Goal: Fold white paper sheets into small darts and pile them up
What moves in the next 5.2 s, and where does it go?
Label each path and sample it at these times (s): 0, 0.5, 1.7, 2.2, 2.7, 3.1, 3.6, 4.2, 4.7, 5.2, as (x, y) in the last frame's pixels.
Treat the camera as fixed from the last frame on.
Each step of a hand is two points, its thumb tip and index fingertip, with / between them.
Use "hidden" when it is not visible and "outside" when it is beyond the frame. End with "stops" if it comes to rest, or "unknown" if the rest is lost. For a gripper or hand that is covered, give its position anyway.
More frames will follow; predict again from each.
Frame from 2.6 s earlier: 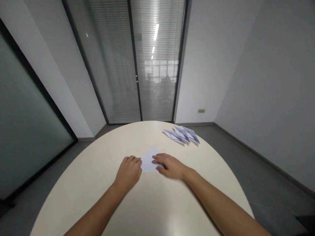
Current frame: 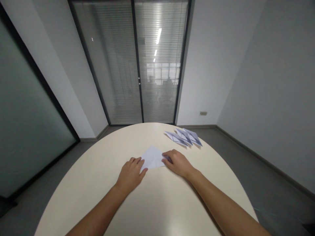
white paper sheet: (153, 159) (152, 158) (153, 158) (152, 158) (153, 158) (154, 157) (153, 157) (149, 168) (150, 167) (150, 165)
left hand: (146, 168)/(145, 162) (146, 168)/(144, 163) (140, 164)/(142, 164) (139, 164)/(141, 159) (140, 166)/(147, 161) (146, 167)/(150, 163) (150, 167)/(147, 160) (145, 166)/(147, 163) (152, 175)/(151, 167) (150, 174)/(152, 167)
right hand: (164, 160)/(162, 156) (163, 166)/(159, 160) (166, 159)/(162, 153) (168, 158)/(161, 153) (168, 158)/(163, 157) (155, 174)/(151, 160) (159, 170)/(157, 156) (160, 170)/(154, 167) (160, 166)/(156, 166) (160, 167)/(157, 167)

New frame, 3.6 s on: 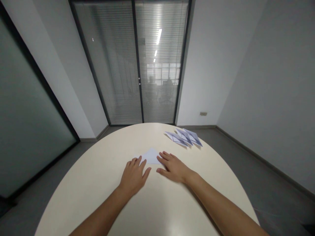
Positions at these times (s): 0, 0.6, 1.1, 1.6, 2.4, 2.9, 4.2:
white paper sheet: (152, 158) (148, 169) (149, 168) (149, 166) (152, 161) (155, 164) (150, 157)
left hand: (149, 168)/(147, 161) (144, 167)/(146, 164) (151, 176)/(150, 168) (149, 175)/(151, 168) (150, 172)/(154, 168) (149, 169)/(152, 171) (136, 163)/(138, 161)
right hand: (158, 171)/(157, 157) (159, 171)/(153, 168) (159, 167)/(155, 167) (159, 168)/(156, 168) (158, 167)/(157, 167) (162, 166)/(157, 164) (167, 158)/(165, 156)

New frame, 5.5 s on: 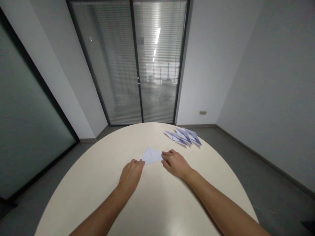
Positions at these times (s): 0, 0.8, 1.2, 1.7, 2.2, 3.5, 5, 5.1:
white paper sheet: (152, 157) (151, 155) (151, 156) (153, 156) (153, 158) (154, 160) (155, 167) (156, 168)
left hand: (140, 166)/(144, 165) (139, 166)/(145, 162) (139, 166)/(145, 163) (139, 166)/(145, 161) (141, 165)/(146, 162) (146, 164)/(143, 152) (153, 175)/(154, 171) (153, 176)/(155, 172)
right hand: (162, 161)/(162, 162) (155, 170)/(157, 154) (156, 169)/(158, 154) (163, 161)/(160, 158) (167, 161)/(162, 155) (163, 159)/(154, 155) (157, 174)/(154, 158) (157, 169)/(154, 158)

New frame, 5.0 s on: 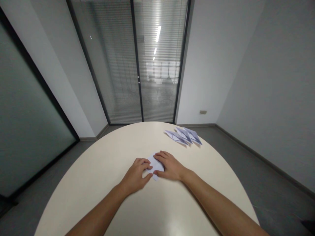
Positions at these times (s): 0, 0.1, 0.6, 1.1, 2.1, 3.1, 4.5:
left hand: (151, 174)/(153, 170) (152, 175)/(153, 171) (152, 175)/(154, 172) (151, 172)/(153, 170) (151, 171)/(154, 168) (148, 167)/(150, 167) (142, 165)/(152, 157)
right hand: (155, 173)/(153, 157) (156, 168)/(153, 157) (157, 169)/(156, 154) (160, 163)/(157, 158) (157, 169)/(155, 171) (159, 163)/(158, 164) (152, 176)/(148, 159)

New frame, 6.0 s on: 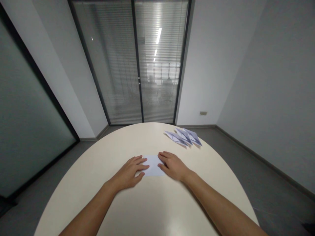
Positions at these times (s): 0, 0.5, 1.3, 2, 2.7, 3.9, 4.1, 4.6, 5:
white paper sheet: (152, 165) (152, 168) (150, 181) (149, 160) (153, 164) stops
left hand: (142, 173)/(150, 168) (146, 178)/(151, 165) (148, 169)/(151, 162) (139, 159)/(142, 158) (140, 172)/(150, 167) (146, 168)/(150, 169) (145, 168)/(150, 165) (145, 170)/(153, 167) (147, 169)/(155, 167)
right hand: (159, 165)/(156, 156) (164, 160)/(158, 155) (156, 168)/(153, 154) (159, 159)/(155, 156) (164, 168)/(156, 168) (164, 165)/(161, 165) (164, 163)/(159, 158) (165, 162)/(157, 159) (159, 170)/(152, 161)

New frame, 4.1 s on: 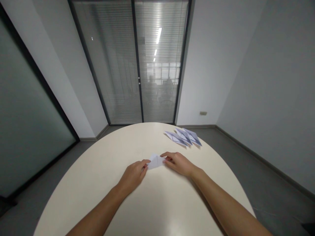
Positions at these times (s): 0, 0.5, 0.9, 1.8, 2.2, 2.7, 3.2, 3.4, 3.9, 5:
left hand: (146, 167)/(151, 164) (146, 169)/(154, 166) (148, 168)/(156, 166) (147, 169)/(153, 166) (148, 168)/(152, 166) (147, 167)/(152, 165) (147, 164)/(151, 162) (146, 162)/(150, 160) (149, 162)/(151, 158) (152, 174)/(160, 171)
right hand: (165, 162)/(160, 158) (166, 161)/(158, 158) (160, 168)/(153, 160) (160, 167)/(155, 166) (160, 167)/(157, 167) (159, 165)/(158, 165) (159, 163)/(155, 160) (160, 161)/(153, 157) (162, 158)/(154, 154) (159, 164)/(153, 158)

